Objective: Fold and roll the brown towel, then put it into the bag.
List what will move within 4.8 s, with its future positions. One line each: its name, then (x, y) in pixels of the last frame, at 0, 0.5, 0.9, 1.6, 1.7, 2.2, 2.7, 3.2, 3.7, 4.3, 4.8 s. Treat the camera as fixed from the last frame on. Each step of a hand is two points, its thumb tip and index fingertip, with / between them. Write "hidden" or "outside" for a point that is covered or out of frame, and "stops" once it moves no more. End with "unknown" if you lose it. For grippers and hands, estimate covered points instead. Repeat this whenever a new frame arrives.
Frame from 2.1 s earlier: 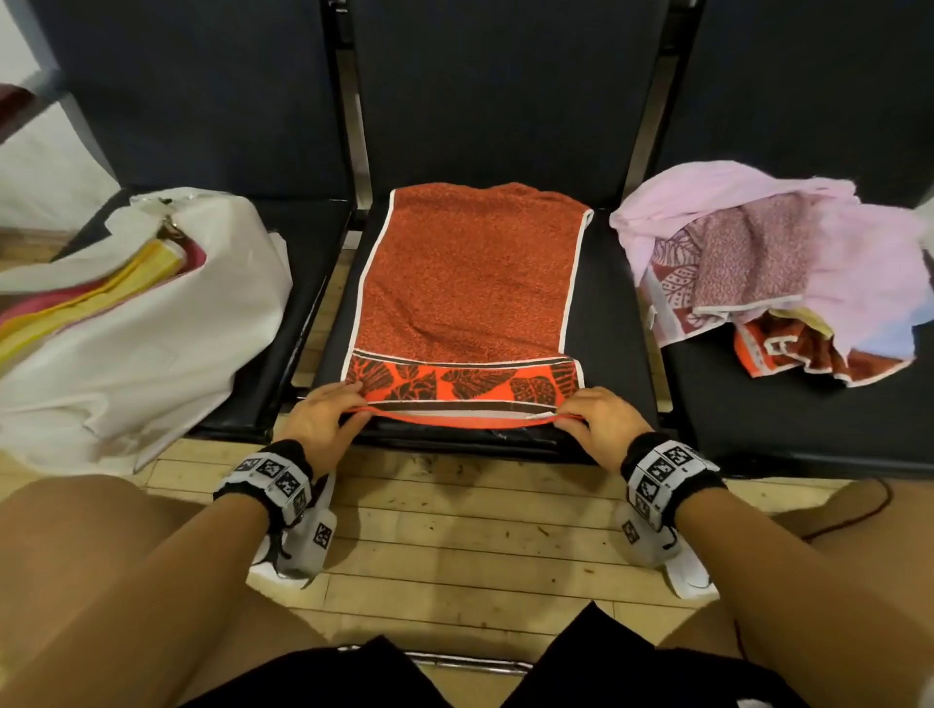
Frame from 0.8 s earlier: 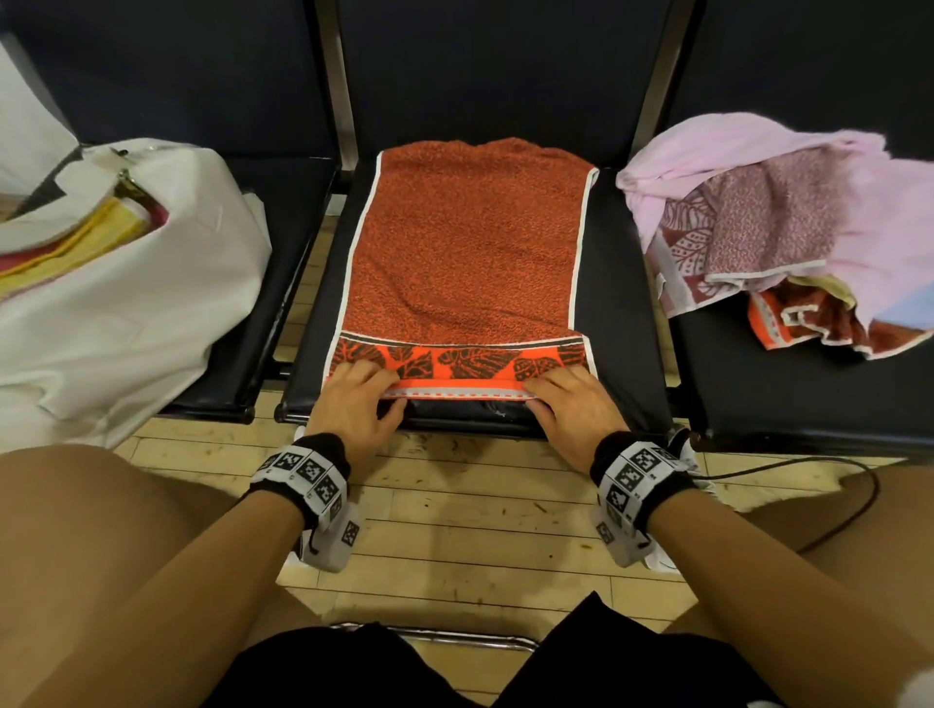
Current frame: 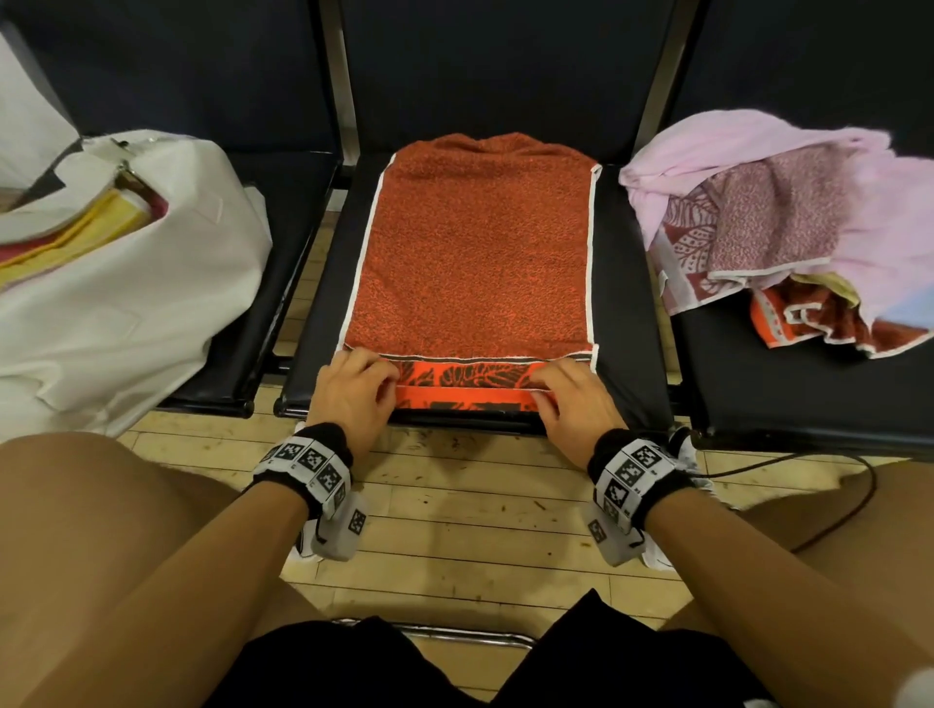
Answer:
orange-brown towel with white edges: (476, 267) (477, 267) (479, 267) (478, 267) (479, 267) (484, 270) (484, 267) (484, 276) (484, 273) (483, 286) (484, 280)
left hand: (387, 390)/(391, 384) (408, 399)/(397, 392) (389, 387)/(394, 385) (406, 402)/(401, 388) (399, 394)/(399, 385) (396, 393)/(410, 381) (406, 385)/(406, 378) (403, 391)/(412, 382) (415, 389)/(415, 378) (414, 386)/(416, 391) (419, 389)/(415, 377)
right hand: (537, 390)/(529, 387) (539, 412)/(529, 395) (548, 392)/(532, 381) (547, 409)/(536, 392) (555, 408)/(538, 388) (548, 400)/(538, 393) (559, 405)/(542, 383) (553, 406)/(534, 393) (550, 402)/(536, 383) (551, 410)/(529, 393) (545, 392)/(533, 374)

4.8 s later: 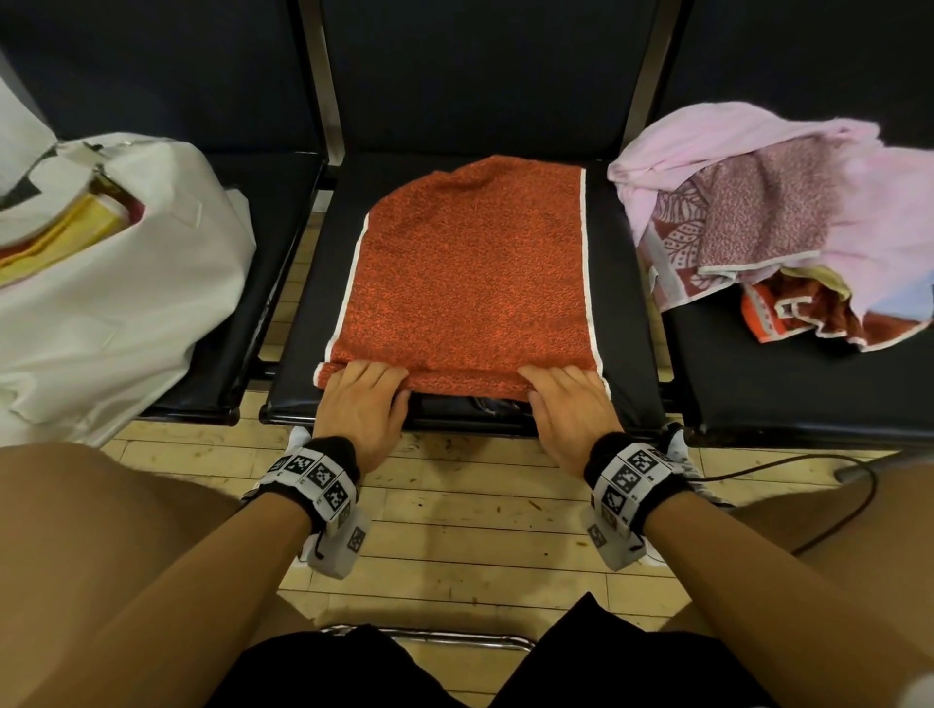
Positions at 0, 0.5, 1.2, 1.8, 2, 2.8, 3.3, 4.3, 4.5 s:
orange-brown towel with white edges: (470, 280) (470, 291) (471, 304) (473, 297) (471, 310) (472, 316) (473, 334) (473, 344) (471, 342)

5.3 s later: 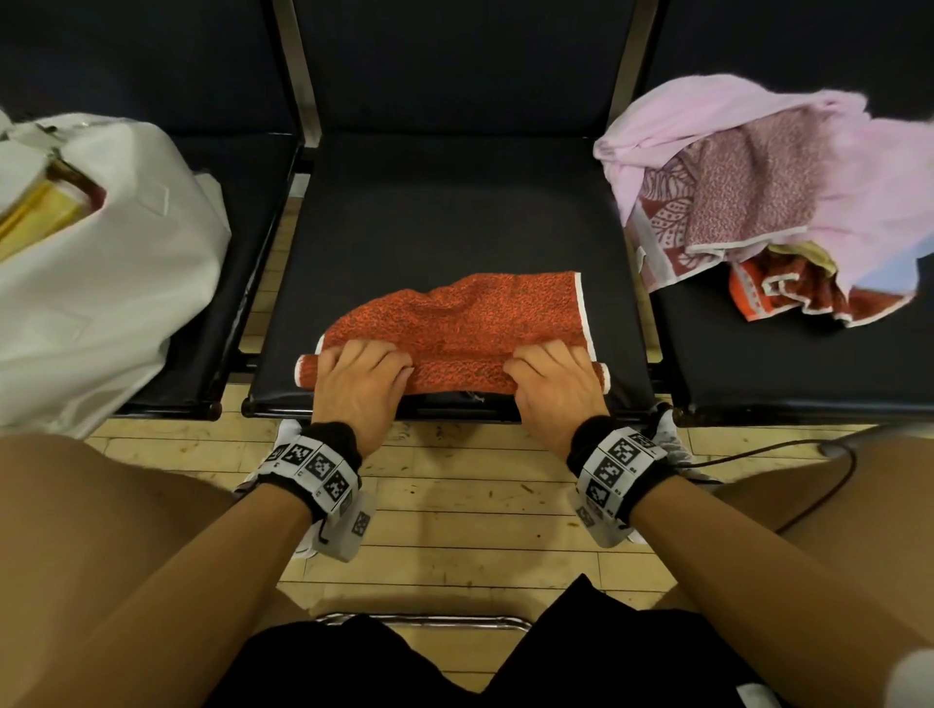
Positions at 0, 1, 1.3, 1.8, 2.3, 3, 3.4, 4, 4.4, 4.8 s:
orange-brown towel with white edges: (460, 340) (459, 351) (459, 359) (460, 367) (461, 374) (457, 381) (459, 371) (454, 381) (406, 308) (249, 196)
left hand: (407, 369)/(406, 364) (424, 386)/(413, 371) (416, 389)/(411, 368) (416, 376)/(411, 378) (416, 401)/(409, 367) (421, 416)/(401, 384) (402, 370)/(395, 353) (389, 403)/(385, 363) (322, 345)/(317, 293) (130, 233)/(112, 190)
right hand: (525, 382)/(510, 369) (517, 382)/(520, 364) (512, 381)/(522, 378) (518, 377)/(516, 372) (503, 377)/(516, 380) (506, 397)/(515, 370) (515, 366)/(525, 368) (517, 395)/(517, 360) (484, 323)/(481, 282) (324, 182)/(314, 137)

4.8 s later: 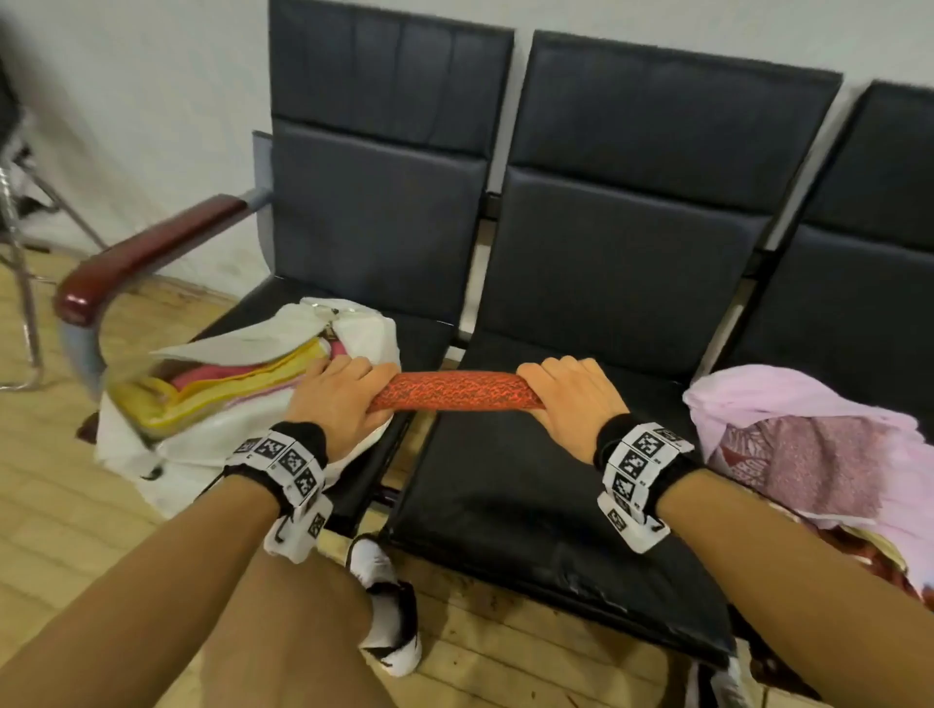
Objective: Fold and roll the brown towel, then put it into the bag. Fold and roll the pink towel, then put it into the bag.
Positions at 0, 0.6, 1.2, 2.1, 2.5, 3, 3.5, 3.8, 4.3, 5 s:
orange-brown towel with white edges: (457, 391) (341, 371) (265, 387) (257, 388) (200, 373) stops
light pink towel: (766, 394) (766, 394) (766, 394) (766, 394) (766, 394) (766, 394) (766, 394) (766, 394) (774, 385) (590, 408)
left hand: (394, 406)/(389, 376) (266, 366)/(261, 346) (250, 373)/(176, 317) (222, 373)/(230, 327) (308, 337)/(290, 289) (511, 339)/(502, 283) (644, 383)/(641, 331) (653, 399)/(646, 352) (635, 403)/(629, 358) (582, 343)/(594, 347)
right hand: (521, 406)/(523, 378) (380, 350)/(374, 335) (282, 370)/(277, 348) (275, 377)/(280, 345) (339, 361)/(337, 315) (530, 366)/(534, 315) (693, 435)/(701, 404) (721, 451)/(725, 428) (712, 435)/(717, 409) (619, 348)/(625, 342)

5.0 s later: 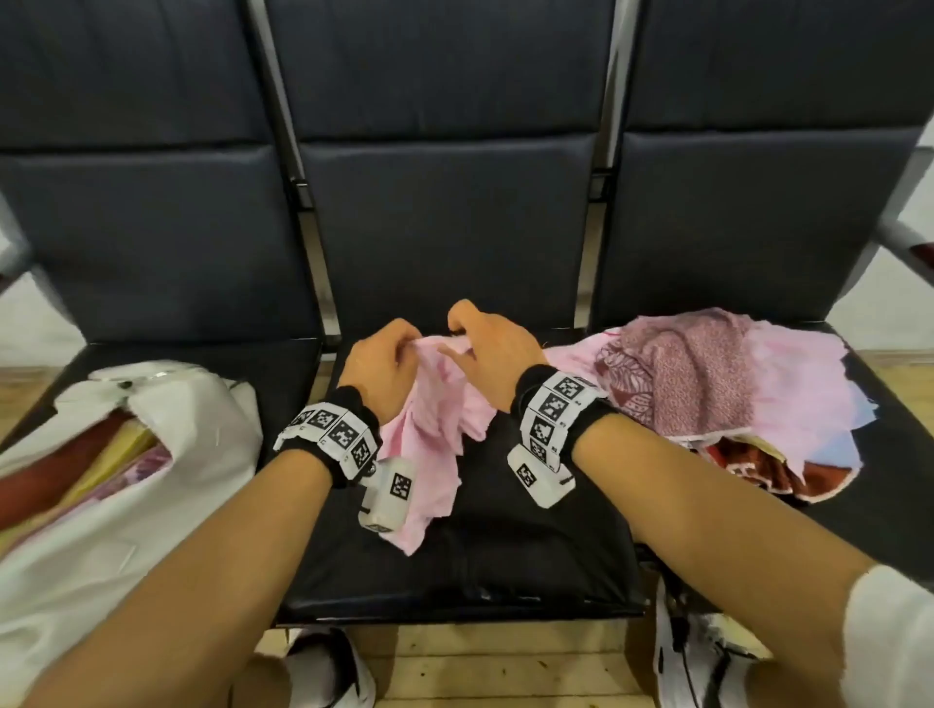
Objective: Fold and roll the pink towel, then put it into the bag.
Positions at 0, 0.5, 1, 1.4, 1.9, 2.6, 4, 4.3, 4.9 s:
light pink towel: (442, 416) (432, 400) (429, 394) (424, 394) (392, 343) (390, 347) (452, 407) (461, 436) (464, 447)
left hand: (411, 349)/(425, 349) (359, 354)/(348, 359) (364, 308)/(337, 231) (358, 254)/(365, 270) (27, 145)/(52, 165) (142, 202)/(152, 226) (352, 459)/(349, 473) (353, 548)/(346, 563) (358, 578)/(359, 580)
right hand: (446, 346)/(453, 335) (428, 288)/(433, 297) (358, 264)/(391, 279) (393, 358)/(395, 311) (406, 265)/(395, 281) (479, 159)/(466, 142) (557, 436)/(558, 441) (555, 524)/(561, 534) (563, 564)/(564, 570)

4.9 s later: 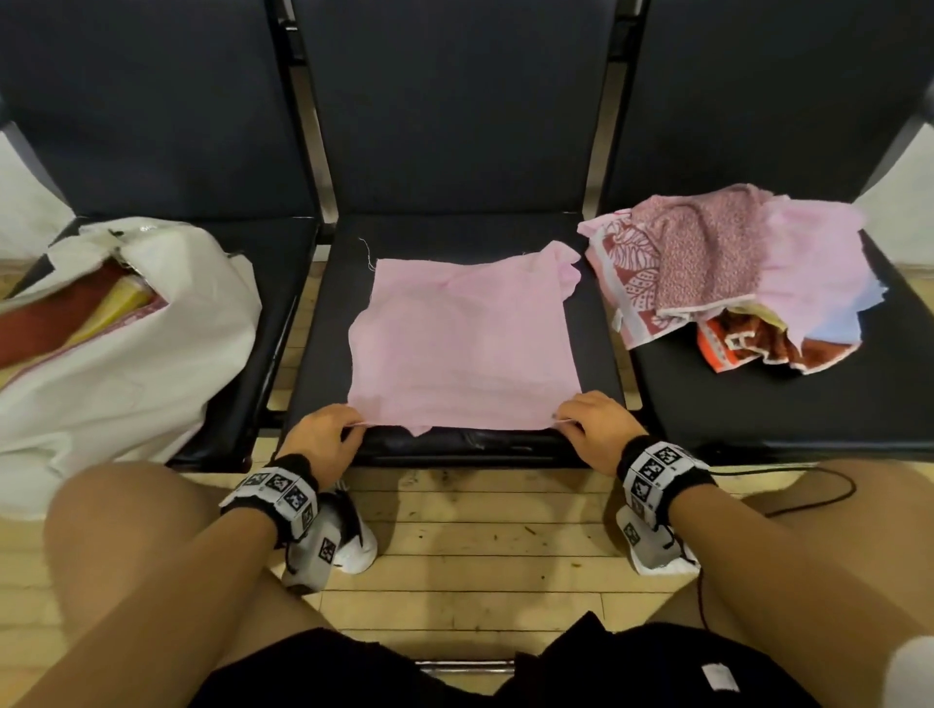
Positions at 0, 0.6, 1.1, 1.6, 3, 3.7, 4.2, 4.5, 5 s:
light pink towel: (464, 342) (462, 347) (461, 345) (460, 339) (466, 354) (466, 363) (466, 358) (470, 369) (471, 365)
left hand: (359, 427)/(360, 431) (358, 416)/(353, 395) (387, 420)/(394, 408) (363, 409)/(380, 402) (395, 443)/(415, 420) (407, 441)/(413, 434) (395, 429)/(404, 422) (400, 440)/(406, 424) (414, 449)/(413, 423)
right hand: (556, 420)/(557, 427) (565, 425)/(552, 395) (532, 425)/(522, 412) (559, 423)/(531, 399) (556, 458)/(534, 431) (530, 462)/(520, 450) (547, 440)/(525, 424) (547, 447)/(529, 425) (531, 460)/(526, 442)

